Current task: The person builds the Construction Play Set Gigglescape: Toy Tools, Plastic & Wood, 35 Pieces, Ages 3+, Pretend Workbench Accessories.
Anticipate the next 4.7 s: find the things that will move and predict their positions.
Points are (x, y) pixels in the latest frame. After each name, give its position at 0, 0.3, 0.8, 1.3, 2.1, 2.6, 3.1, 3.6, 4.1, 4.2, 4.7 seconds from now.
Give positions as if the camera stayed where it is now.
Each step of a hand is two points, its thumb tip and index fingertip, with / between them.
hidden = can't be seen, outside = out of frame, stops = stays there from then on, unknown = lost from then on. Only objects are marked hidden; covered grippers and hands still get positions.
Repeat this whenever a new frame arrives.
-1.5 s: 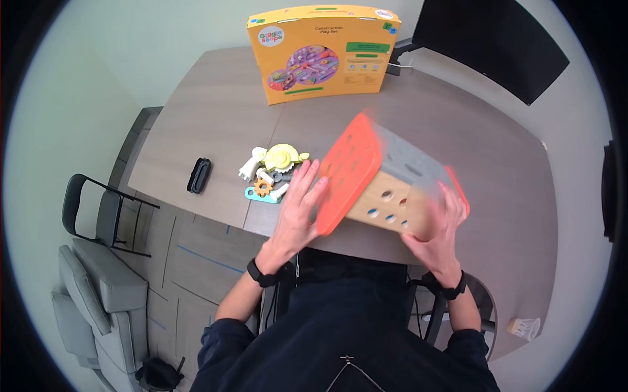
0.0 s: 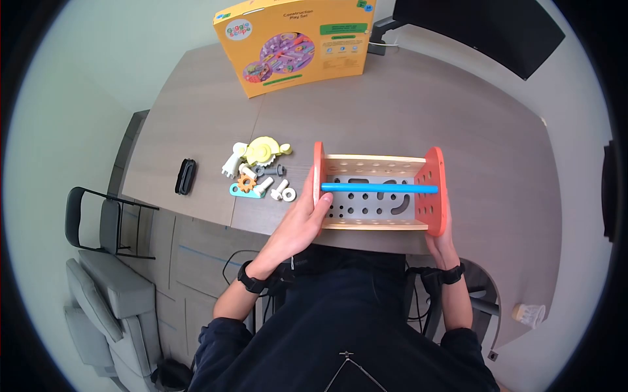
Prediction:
white toy bolt: (280, 189) (280, 189) (283, 188) (290, 198) (291, 204) (306, 207) (312, 207) stops
white toy nut: (289, 194) (289, 194) (290, 194) (299, 203) (346, 204) (331, 206) hidden hidden hidden hidden hidden
left hand: (330, 195)/(316, 162) (319, 187)/(314, 165) (285, 207)/(287, 196) (294, 214)/(295, 204) (290, 213)/(288, 200) (297, 208)/(301, 200) (304, 204)/(310, 201) (301, 202)/(305, 199) (305, 209)/(307, 204) (303, 212)/(307, 202) (306, 208)/(307, 208)
right hand: (444, 193)/(429, 182) (438, 192)/(425, 183) (437, 221)/(448, 201) (352, 231)/(348, 223) (349, 207)/(350, 200) (335, 210)/(340, 203) (330, 208)/(332, 201) (329, 208)/(329, 202) (328, 208)/(332, 207) stops

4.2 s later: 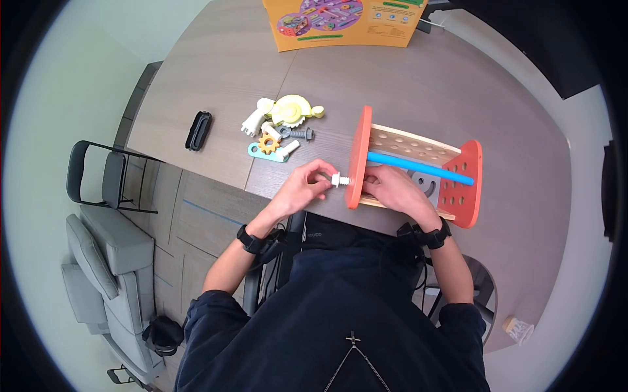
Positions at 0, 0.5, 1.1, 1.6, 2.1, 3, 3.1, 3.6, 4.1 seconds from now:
left hand: (330, 185)/(335, 174) (334, 180)/(334, 180) (332, 181)/(334, 181) (329, 174)/(332, 182) (336, 173)/(332, 191) (338, 178)/(336, 185) (337, 185)/(337, 178) (338, 172)/(335, 188) (339, 176)/(339, 183)

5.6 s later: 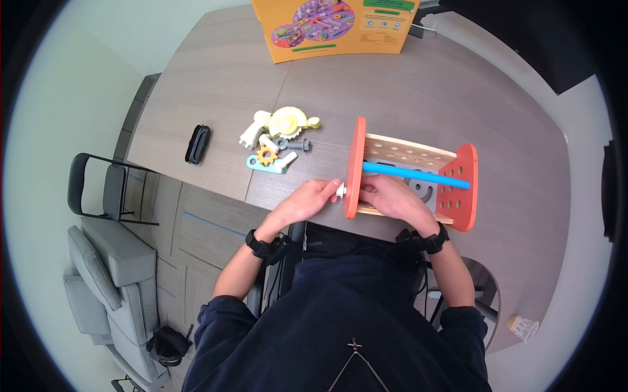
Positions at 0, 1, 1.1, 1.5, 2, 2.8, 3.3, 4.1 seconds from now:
wooden toy toolbox with red ends and blue handle: (410, 177) (410, 177) (410, 177) (410, 177) (410, 177) (411, 182) (406, 179) (431, 192)
white toy bolt: (341, 190) (343, 189) (343, 189) (343, 189) (343, 189) (344, 189) (356, 193) (363, 139)
left hand: (339, 190)/(334, 199) (340, 192)/(343, 187) (339, 188)/(340, 185) (338, 195)/(337, 188) (337, 196)/(336, 187) (339, 197)/(338, 186) (333, 167)/(344, 166) (423, 287)/(457, 170)
right hand: (355, 192)/(358, 192) (356, 192)/(358, 191) (355, 192)/(358, 191) (355, 191)/(358, 190) (354, 189)/(354, 188) (463, 179)/(464, 164) (466, 172)/(452, 166) (490, 177)/(466, 160)

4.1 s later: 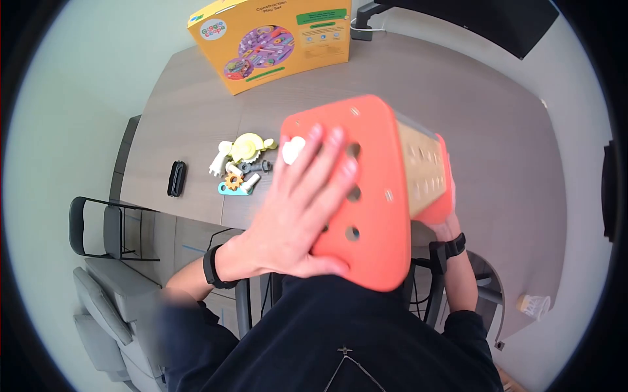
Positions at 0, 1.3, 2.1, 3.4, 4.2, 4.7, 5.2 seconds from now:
wooden toy toolbox with red ends and blue handle: (373, 186) (349, 161) stops
white toy bolt: (293, 150) hidden (272, 147) stops
orange toy gear: (234, 181) (234, 181) (235, 182) (242, 187) (285, 215) (323, 231) (331, 213)
white toy bolt: (250, 182) (250, 182) (250, 182) (251, 203) (296, 208) (328, 231) (331, 208)
right hand: (447, 158)/(415, 147) (422, 149)/(394, 143) (399, 201)/(391, 191) (249, 212)/(249, 197) (298, 215)/(284, 199) (326, 236)/(313, 218) (332, 224)/(328, 204)

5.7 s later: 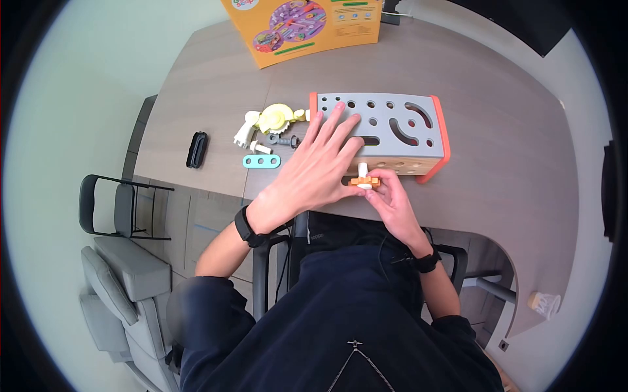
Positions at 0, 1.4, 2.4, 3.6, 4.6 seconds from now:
wooden toy toolbox with red ends and blue handle: (380, 135) (379, 133) (379, 125) (369, 174) (368, 173)
white toy bolt: (308, 116) (308, 116) (308, 116) (350, 135) (352, 133)
orange toy gear: (364, 181) (365, 169) (388, 167) stops
white toy bolt: (364, 177) (364, 173) (368, 162) (392, 162) (390, 164)
gray toy bolt: (289, 142) (289, 142) (289, 142) (289, 142) (304, 144)
left hand: (364, 191)/(356, 146) (361, 177)/(358, 147) (303, 168)/(300, 142) (337, 187)/(330, 150) (292, 158)/(292, 146)
right hand: (367, 192)/(365, 176) (368, 179)/(375, 164) (401, 164)/(396, 142) (404, 195)/(395, 205) (416, 188)/(403, 182)

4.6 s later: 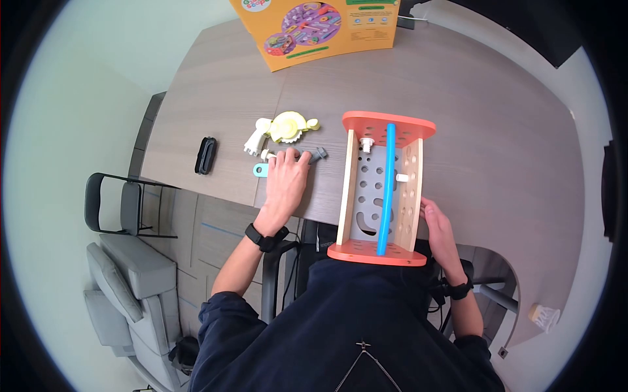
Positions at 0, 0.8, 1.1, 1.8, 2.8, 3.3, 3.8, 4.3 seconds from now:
gray toy bolt: (317, 154) (375, 199) (394, 203) (434, 212) (412, 214) stops
gray toy nut: hidden (354, 196) (373, 198) (374, 184) (404, 209) stops
left hand: (304, 169)/(305, 156) (358, 205)/(362, 190) (374, 208)/(380, 193) (357, 200)/(370, 195) (399, 216)/(401, 201) (402, 214)/(396, 207) stops
right hand: (429, 205)/(416, 197) (392, 209)/(395, 186) (406, 214)/(409, 196) (442, 219)/(443, 210) (421, 219)/(419, 209) (422, 218)/(421, 209) (423, 210)/(417, 212) (431, 208)/(423, 208)

